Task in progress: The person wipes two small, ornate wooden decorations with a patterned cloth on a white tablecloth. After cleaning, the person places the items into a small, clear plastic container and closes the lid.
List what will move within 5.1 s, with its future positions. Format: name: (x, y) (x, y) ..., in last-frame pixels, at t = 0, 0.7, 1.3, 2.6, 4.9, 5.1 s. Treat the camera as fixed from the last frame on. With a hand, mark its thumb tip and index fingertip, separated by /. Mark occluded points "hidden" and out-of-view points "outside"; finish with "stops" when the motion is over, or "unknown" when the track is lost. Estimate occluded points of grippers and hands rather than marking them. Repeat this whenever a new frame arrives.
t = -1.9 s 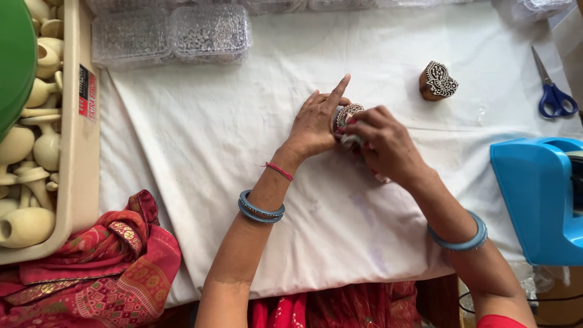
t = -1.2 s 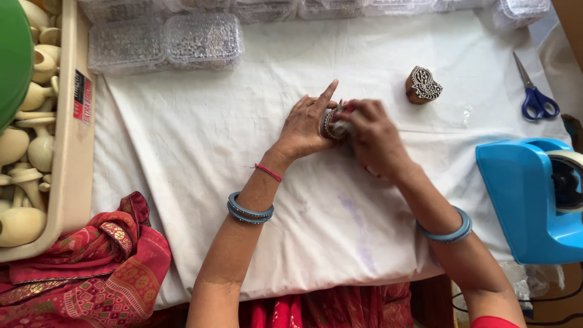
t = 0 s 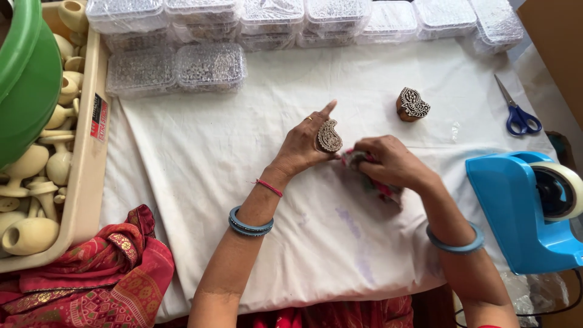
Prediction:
light paisley wooden stamp: (329, 138) (342, 145) (389, 114) (392, 95) stops
red and white patterned cloth: (372, 175) (403, 180) stops
left hand: (339, 156)/(335, 99) (350, 161)/(348, 103) (338, 147)/(340, 115) (309, 180)/(314, 153) unknown
right hand: (364, 162)/(357, 152) (332, 153)/(344, 122) (383, 118)/(397, 100) (392, 112)/(401, 96) (398, 111)/(406, 95) (399, 142)/(396, 120)

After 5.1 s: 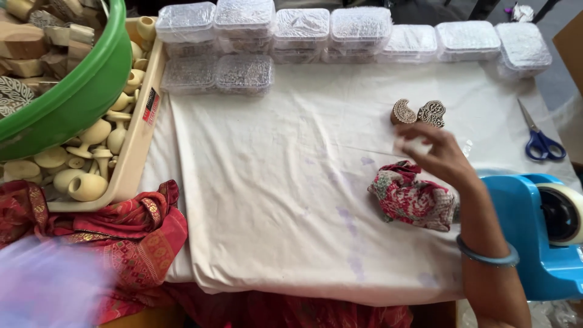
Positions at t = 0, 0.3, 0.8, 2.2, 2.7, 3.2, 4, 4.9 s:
red and white patterned cloth: (412, 197) (400, 204) (399, 132) (368, 186) (368, 186) (368, 186) (396, 188) (349, 134)
clear plastic container with hinged lid: (53, 284) (299, 142) (339, 135) (341, 130) (350, 130) (349, 135) (335, 156) (343, 173)
left hand: (44, 290)/(64, 251) (265, 144)/(265, 129) (343, 165)/(313, 111) (307, 128)/(337, 131) (314, 135)/(331, 124) (287, 125)/(294, 100) (305, 127)/(320, 128) (308, 132)/(339, 132)
right hand: (400, 154)/(400, 135) (393, 213)/(373, 180) (401, 122)/(402, 101) (369, 158)/(375, 132) (360, 126)/(381, 98) (381, 142)/(375, 121) (402, 186)/(394, 161) (351, 143)/(361, 126)

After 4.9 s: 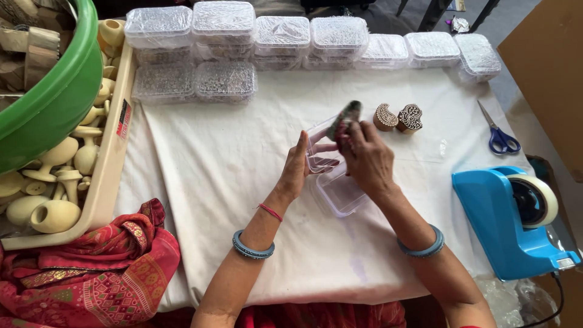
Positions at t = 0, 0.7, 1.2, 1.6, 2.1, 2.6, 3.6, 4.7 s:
red and white patterned cloth: (346, 132) (342, 157) (348, 143) (317, 157) (343, 140) (340, 140) (330, 154) (327, 192)
clear plastic container with hinged lid: (335, 171) (333, 162) (336, 169) (339, 156) (330, 154) (313, 142) (334, 134) (346, 143)
left hand: (301, 132)/(328, 131) (301, 135)/(315, 117) (311, 136)/(332, 132) (301, 133)/(323, 125) (324, 145)/(322, 133) (297, 130)/(301, 115) (312, 139)/(318, 138) (324, 146)/(328, 131)
right hand: (340, 142)/(349, 124) (336, 152)/(348, 145) (344, 139)/(352, 127) (311, 179)/(313, 168) (338, 146)/(347, 142) (348, 145)/(345, 132) (316, 167)/(313, 151) (322, 180)/(316, 170)

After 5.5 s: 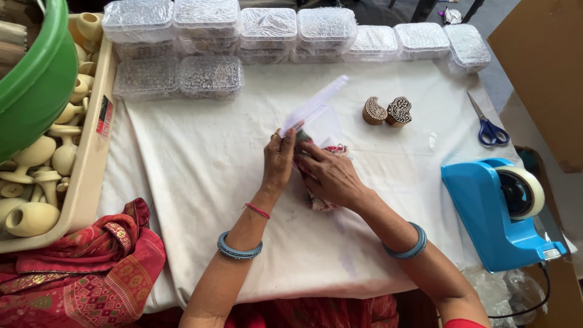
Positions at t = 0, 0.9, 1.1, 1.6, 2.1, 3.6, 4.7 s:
red and white patterned cloth: (319, 173) (329, 161) (324, 177) (346, 184) (346, 186) (329, 190) (434, 169)
clear plastic container with hinged lid: (316, 126) (321, 130) (327, 129) (333, 140) (337, 137) (328, 140) (333, 140)
left hand: (294, 131)/(303, 124) (301, 134)/(309, 128) (302, 136)/(311, 128) (311, 142)/(316, 129) (313, 141)/(317, 127) (301, 137)/(308, 132) (310, 137)/(297, 123)
right hand: (305, 176)/(298, 153) (332, 142)/(333, 124) (320, 162)/(307, 141) (341, 160)/(340, 158) (317, 178)/(319, 170) (312, 183)/(314, 178) (361, 142)/(363, 142)

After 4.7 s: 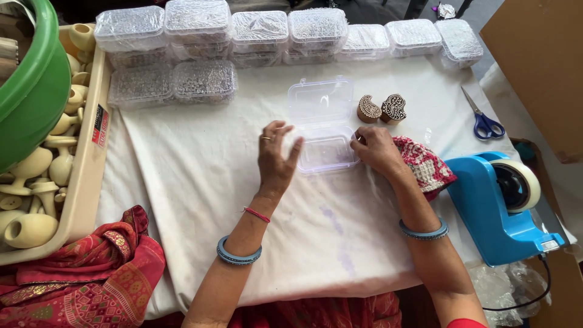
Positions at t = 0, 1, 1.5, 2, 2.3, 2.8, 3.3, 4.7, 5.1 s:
light paisley wooden stamp: (368, 109) (367, 110) (341, 124) (305, 147) stops
dark ornate wooden stamp: (393, 108) (393, 108) (393, 108) (393, 108) (393, 108) (393, 109) (394, 106) (332, 146) (332, 146)
left hand: (301, 139)/(287, 125) (326, 169)/(301, 127) (324, 167)/(294, 122) (319, 166)/(296, 127) (320, 166)/(299, 133) (322, 167)/(301, 135) (322, 166)/(301, 136) (321, 167)/(306, 137) (321, 172)/(304, 133)
right hand: (352, 142)/(355, 141) (363, 122)/(372, 100) (343, 131)/(354, 116) (307, 155)/(316, 144) (310, 147)/(317, 144) (381, 121)/(404, 105) (384, 115)/(404, 106) (349, 127)/(355, 105) (357, 124)/(358, 111)

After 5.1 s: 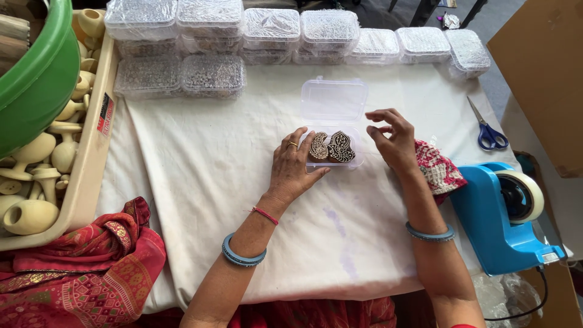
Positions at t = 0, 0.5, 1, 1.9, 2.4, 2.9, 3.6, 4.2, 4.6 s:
left hand: (328, 173)/(313, 133) (324, 172)/(313, 134) (324, 172)/(313, 134) (328, 170)/(311, 133) (327, 170)/(308, 137) (322, 172)/(312, 128) (318, 168)/(300, 119) (310, 165)/(313, 132) (321, 169)/(313, 133)
right hand: (367, 127)/(367, 114) (331, 160)/(345, 131) (348, 159)/(341, 139) (348, 160)/(344, 134) (368, 136)/(374, 132) (374, 147)/(358, 139) (341, 157)/(345, 140) (331, 154)/(335, 135) (329, 154)/(333, 135)

